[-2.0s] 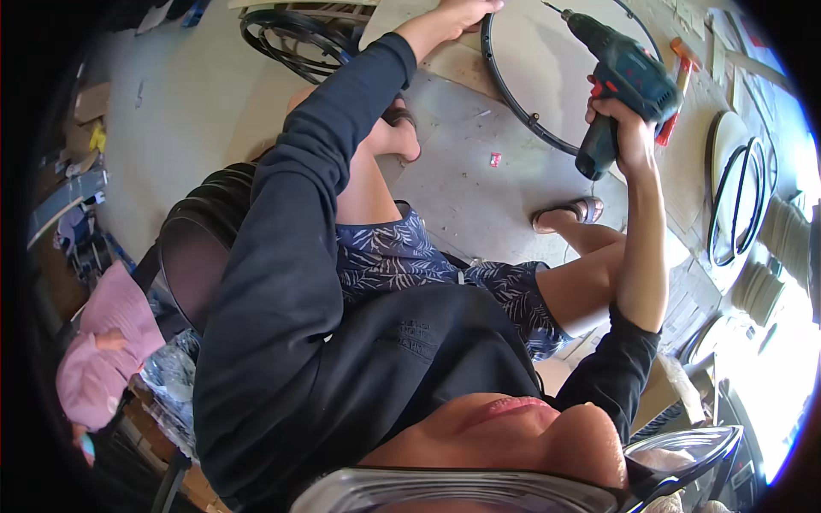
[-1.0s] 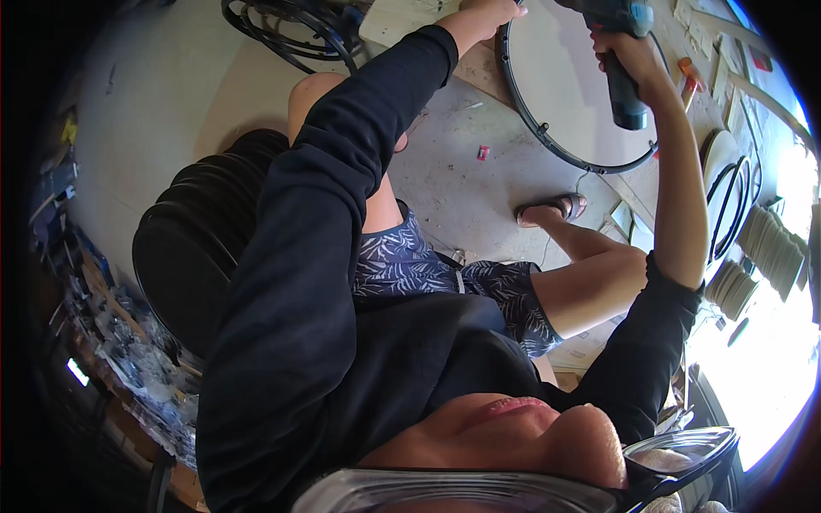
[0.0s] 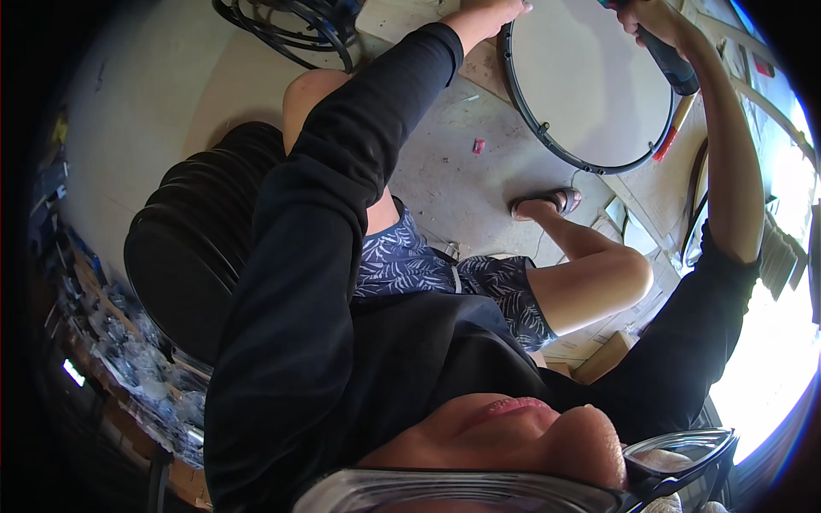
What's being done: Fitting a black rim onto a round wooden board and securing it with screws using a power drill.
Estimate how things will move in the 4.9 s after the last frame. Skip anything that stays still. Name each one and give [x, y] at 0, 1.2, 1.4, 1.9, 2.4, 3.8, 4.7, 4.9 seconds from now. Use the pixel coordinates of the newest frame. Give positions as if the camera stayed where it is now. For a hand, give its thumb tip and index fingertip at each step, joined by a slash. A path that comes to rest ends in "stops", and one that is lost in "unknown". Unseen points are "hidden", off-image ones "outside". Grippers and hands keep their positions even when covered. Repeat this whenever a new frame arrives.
teal cordless power drill: [665, 56] [673, 175] [664, 168] [669, 188] stops
round tabletop with black rim: [589, 74] [556, 53] [551, 52] [544, 70] [578, 56] [192, 353] [227, 401] [192, 334]
left hand: [530, 11]/[510, 12] [501, 9]/[493, 9] [498, 4]/[490, 6] outside/[494, 2] outside [155, 402]/[143, 371] [184, 342]/[191, 338] [188, 347]/[190, 351]
right hand: [625, 24]/[630, 28] [659, 189]/[676, 180] [656, 187]/[674, 177] [627, 137]/[623, 145] [682, 140]/[674, 136] [716, 138]/[691, 99] [672, 123]/[669, 100] [670, 127]/[665, 102]

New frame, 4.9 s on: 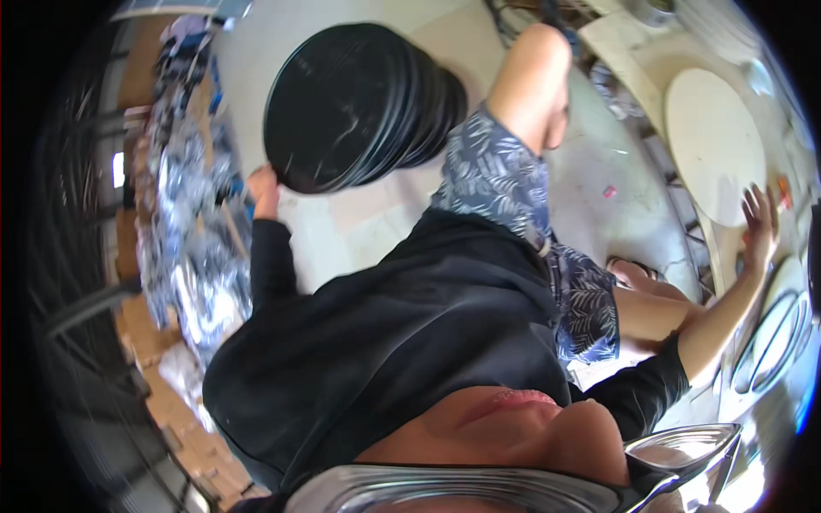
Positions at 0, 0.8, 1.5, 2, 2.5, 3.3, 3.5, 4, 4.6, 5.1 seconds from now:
round wooden board: hidden hidden hidden hidden [735, 126] [714, 157] [712, 150] [712, 152] [706, 139] [706, 149]
black ring rim: hidden hidden hidden hidden hidden hidden hidden hidden [791, 331] [783, 356]
left hand: [277, 159]/[273, 167] outside unknown
right hand: [766, 202]/[766, 190] [559, 102]/[570, 70] [690, 159]/[702, 141] [745, 185]/[755, 173] [800, 251]/[784, 227] [735, 222]/[737, 236] [735, 216]/[737, 231] [733, 215]/[735, 230] [765, 332]/[761, 340] [771, 342]/[777, 355]

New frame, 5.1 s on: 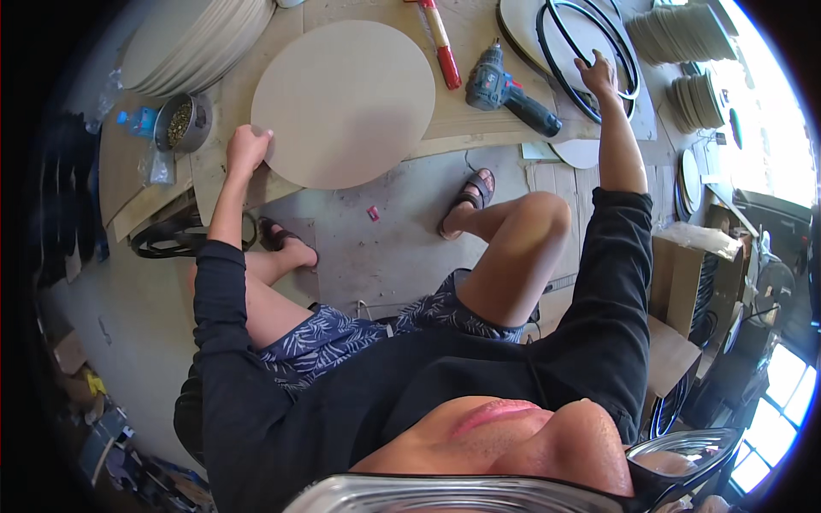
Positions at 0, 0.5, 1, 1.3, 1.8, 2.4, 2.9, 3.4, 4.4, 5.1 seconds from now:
round wooden board: [344, 104] [350, 101] [335, 107] [324, 120] [324, 120] [324, 120] [324, 120] [329, 114] [345, 127] [322, 112]
black ring rim: [598, 41] [635, 38] outside [340, 80] [342, 105] [339, 108] [341, 114] [342, 104] [349, 119] [324, 108]
left hand: [271, 133]/[260, 136] [275, 130]/[265, 135] [265, 81]/[280, 80] [221, 101]/[234, 93] [254, 119]/[260, 126] [256, 123]/[259, 131] [256, 123]/[259, 128] [260, 116]/[264, 123] [264, 118]/[271, 120] [246, 104]/[247, 110]
right hand: [577, 56]/[593, 48] [652, 27]/[652, 35] [738, 90]/[704, 89] [510, 38]/[497, 65] [452, 81]/[449, 92] [440, 90]/[447, 97] [441, 95]/[446, 104] [442, 89]/[447, 97] [442, 94]/[443, 105] [422, 105]/[438, 105]

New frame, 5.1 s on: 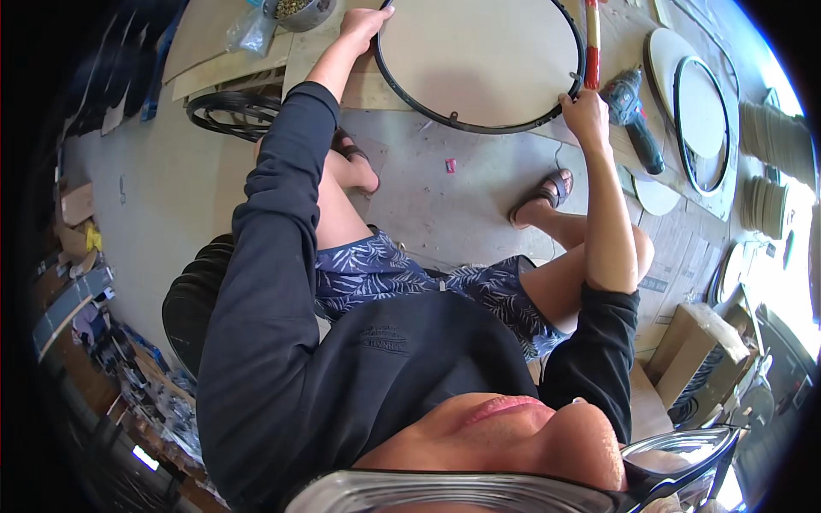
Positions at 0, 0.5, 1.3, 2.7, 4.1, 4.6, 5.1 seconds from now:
teal cordless power drill: [626, 105] [626, 105] [629, 106] outside [483, 39] [507, 70] [641, 105]
round wooden board: [478, 51] [497, 55] [483, 56] [483, 56] [483, 56] [483, 56] [487, 65]
black ring rim: [478, 49] [497, 52] [485, 54] [485, 54] [485, 54] [485, 54] [486, 63]
small brass screw: hidden hidden hidden outside outside [549, 22] [607, 57]
left hand: [389, 9]/[385, 16] [403, 11]/[381, 17] outside outside outside [487, 2]/outside [393, 29]/[388, 39]
right hand: [562, 94]/[574, 102] [571, 95]/[586, 105] [647, 134]/[657, 114] [525, 72]/[520, 54] [533, 90]/[526, 67] [559, 103]/[545, 83] [644, 126]/[642, 118]

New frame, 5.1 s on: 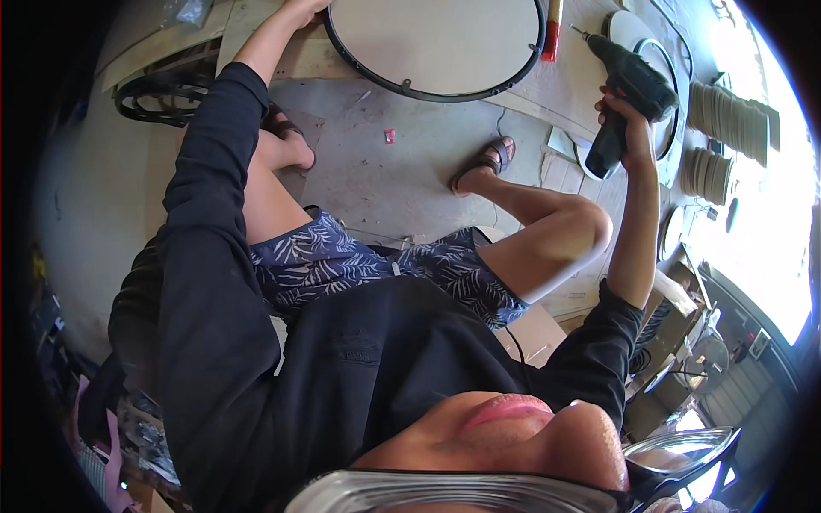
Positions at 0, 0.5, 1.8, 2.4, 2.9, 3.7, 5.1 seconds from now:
teal cordless power drill: [635, 87] [609, 88] [607, 55] [604, 58] [652, 96] [628, 81] [563, 74]
round wooden board: [435, 28] [438, 35] [440, 42] [435, 37] [457, 32] stops
black ring rim: [435, 26] [438, 33] [440, 39] [436, 34] [457, 29] stops
small brass screw: [575, 28] [540, 49] [538, 48] [535, 48] hidden hidden hidden
left hand: outside/[326, 1] outside outside outside outside outside outside
right hand: [607, 97]/[604, 89] [583, 105]/[581, 96] [598, 91]/[594, 87] [594, 87]/[588, 80] [620, 93]/[601, 67] [599, 82]/[583, 63] [517, 94]/[509, 63]

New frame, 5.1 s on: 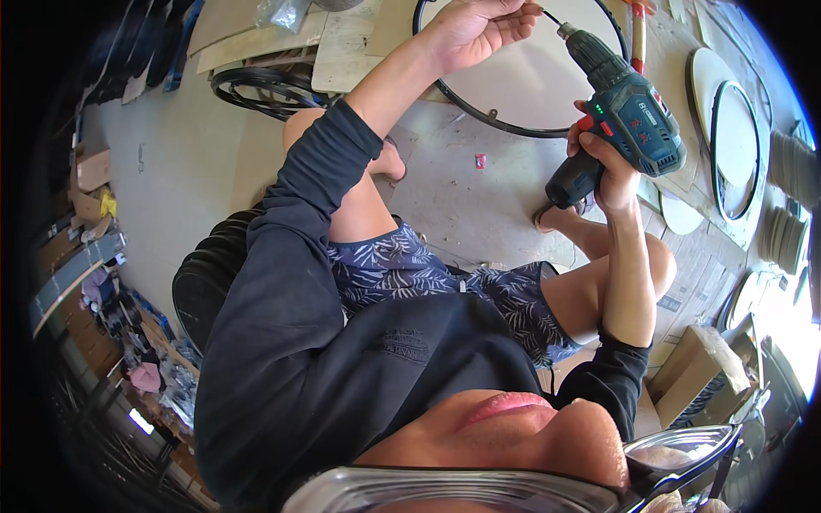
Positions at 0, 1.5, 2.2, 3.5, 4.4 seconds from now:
teal cordless power drill: [629, 118] [610, 157] [581, 148] [581, 134] [570, 113]
round wooden board: [526, 67] [539, 87] [553, 82] [556, 82] [548, 79]
black ring rim: [526, 62] [539, 84] [552, 80] [556, 79] [549, 79]
small brass screw: [539, 9] [532, 93] [504, 117] stops
left hand: outside/[526, 2] [456, 11]/[444, 13] [445, 26]/[442, 24] [449, 25]/[451, 24] [449, 25]/[451, 24]
right hand: [584, 136]/[579, 104] [580, 185]/[577, 164] [560, 185]/[560, 171] [565, 173]/[565, 160] [572, 149]/[573, 138]

